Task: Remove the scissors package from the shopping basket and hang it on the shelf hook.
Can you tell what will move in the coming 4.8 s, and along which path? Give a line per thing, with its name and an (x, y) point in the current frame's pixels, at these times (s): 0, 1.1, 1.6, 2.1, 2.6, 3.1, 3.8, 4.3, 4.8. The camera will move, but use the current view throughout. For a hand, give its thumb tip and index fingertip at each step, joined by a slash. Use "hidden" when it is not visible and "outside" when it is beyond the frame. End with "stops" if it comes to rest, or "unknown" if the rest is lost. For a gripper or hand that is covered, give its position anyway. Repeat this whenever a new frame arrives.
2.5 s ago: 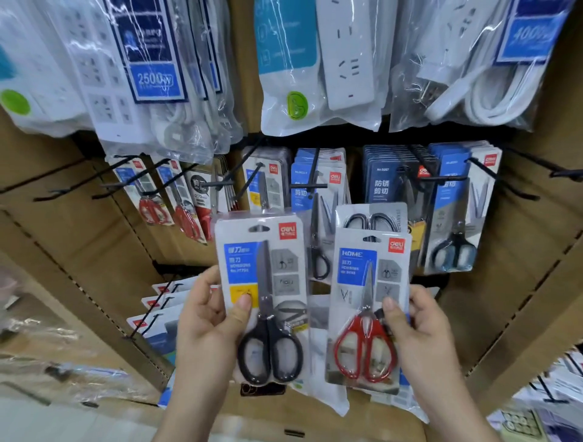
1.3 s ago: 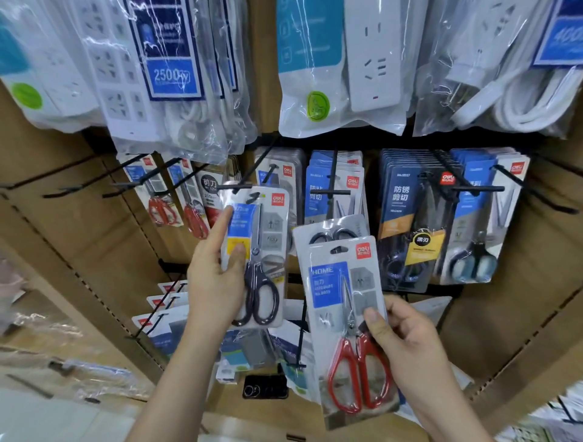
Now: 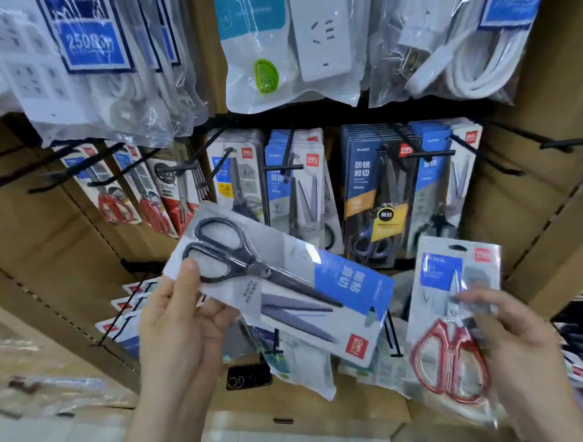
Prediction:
black scissors pack with blue corner: (278, 283) (313, 303) (298, 273) (289, 267) (296, 219) (295, 218) (298, 219) stops
small red scissors pack: (454, 328) (361, 279) (356, 299) (344, 299) (359, 219) (338, 217) (339, 236) (360, 239) (310, 277)
left hand: (189, 260)/(204, 264) (303, 274)/(305, 261) (278, 206)/(276, 191) (270, 176)/(282, 179) (280, 166)/(276, 159) (315, 221)/(284, 185) (296, 229)/(291, 216) (297, 236)/(258, 205) (277, 222)/(275, 219)
right hand: (467, 307)/(454, 292) (344, 274)/(343, 261) (328, 276)/(329, 284) (315, 262)/(314, 271) (364, 256)/(355, 215) (347, 249)/(335, 202) (316, 242)/(333, 210) (377, 246)/(362, 201) (336, 280)/(326, 263)

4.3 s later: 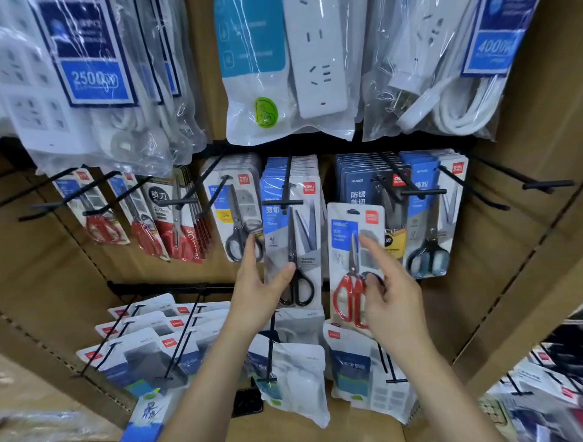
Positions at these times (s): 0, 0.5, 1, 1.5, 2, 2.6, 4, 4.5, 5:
small red scissors pack: (355, 266) (309, 307) (224, 309) (138, 345) outside outside (5, 272) (54, 223) (58, 202)
left hand: (293, 262)/(253, 230) (276, 253)/(274, 250) (168, 261)/(181, 265) (63, 296)/(64, 291) outside outside outside unknown
right hand: (372, 273)/(357, 230) (334, 311)/(323, 293) (276, 345)/(274, 350) (205, 335)/(190, 332) (55, 316)/(37, 322) outside (18, 270)/(22, 294) (62, 253)/(57, 242) (87, 264)/(60, 258)

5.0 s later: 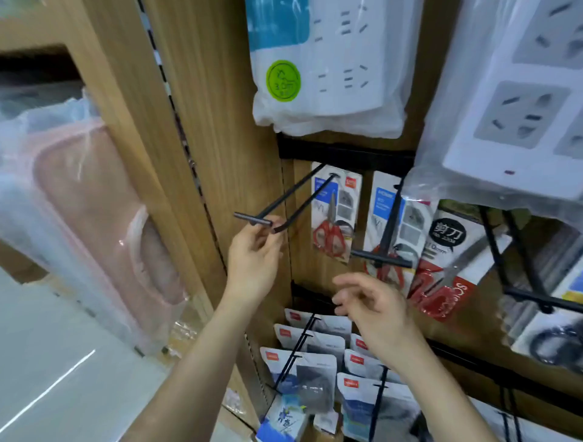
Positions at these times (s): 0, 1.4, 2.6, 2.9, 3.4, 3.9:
left hand: (281, 229)/(289, 223) outside outside outside outside outside
right hand: (344, 295)/(331, 284) outside outside outside outside outside

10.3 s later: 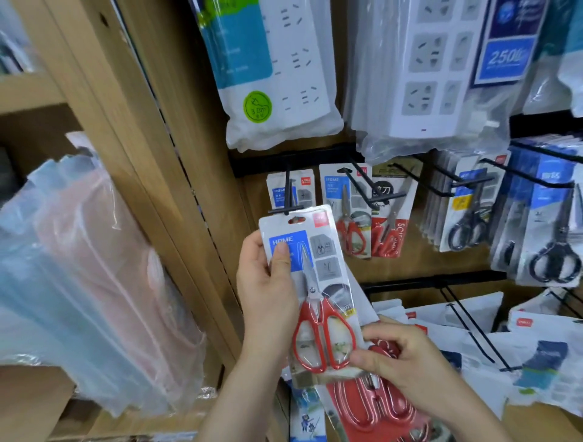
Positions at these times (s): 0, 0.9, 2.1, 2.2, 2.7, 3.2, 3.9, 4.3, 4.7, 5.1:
small red scissors pack: (312, 296) (296, 228) (298, 219) stops
red and gold Aihao scissors pack: (369, 383) (395, 309) (383, 305) (388, 306) (432, 307) (458, 299) (472, 279) (450, 247) (402, 228) (402, 208)
large red scissors pack: hidden (409, 404) (400, 389) (408, 393) (476, 371) (519, 342) (530, 291) (493, 293) (488, 283) (517, 273)
large red scissors pack: hidden (348, 304) hidden hidden hidden hidden hidden hidden (458, 228) (462, 252)
left hand: (281, 242)/(281, 233) (285, 229)/(274, 207) (358, 295)/(355, 292) (364, 298)/(358, 297) (406, 320)/(391, 307) (430, 318)/(410, 299) (427, 202)/(426, 201) (409, 211)/(395, 183) (384, 222)/(377, 207) (384, 235)/(380, 213)
right hand: (343, 349)/(335, 341) (393, 304)/(394, 283) (408, 333)/(406, 291) (413, 343)/(410, 306) (470, 334)/(454, 343) (478, 349)/(479, 350) (502, 304)/(496, 308) (472, 307)/(469, 304) (472, 298)/(477, 273) (497, 288)/(524, 242)

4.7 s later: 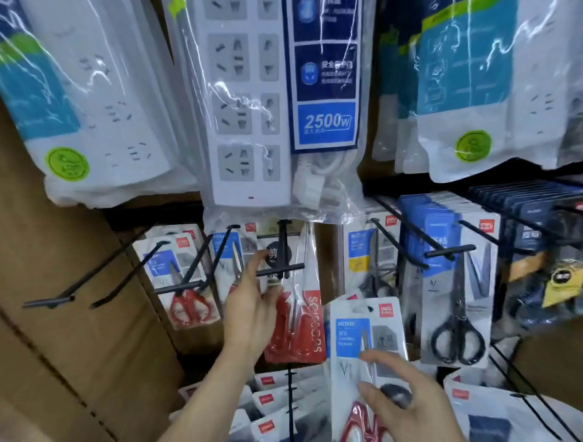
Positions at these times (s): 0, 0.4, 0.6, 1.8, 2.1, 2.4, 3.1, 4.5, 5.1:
red and gold Aihao scissors pack: (291, 293) (294, 270) (282, 256) stops
large red scissors pack: (367, 374) (387, 369) (374, 372) (353, 373) (283, 395) (242, 415) (199, 403) (237, 271) (198, 267)
large red scissors pack: (342, 299) (330, 336) (318, 347) (250, 382) (225, 370) (185, 377) (292, 407) (293, 394) (234, 385)
left hand: (277, 284)/(270, 267) (277, 300)/(275, 274) (306, 326)/(312, 313) (223, 390)/(245, 347) (239, 402)/(251, 384) (217, 384)/(219, 404) (164, 378)/(189, 376) (205, 282)/(215, 255) (215, 316)/(214, 312)
right hand: (353, 391)/(351, 362) (369, 385)/(391, 328) (368, 391)/(409, 305) (368, 362)/(385, 323) (304, 378)/(291, 383) (253, 388)/(249, 384) (301, 388)/(274, 396) (305, 378)/(293, 360) (263, 373)/(253, 367)

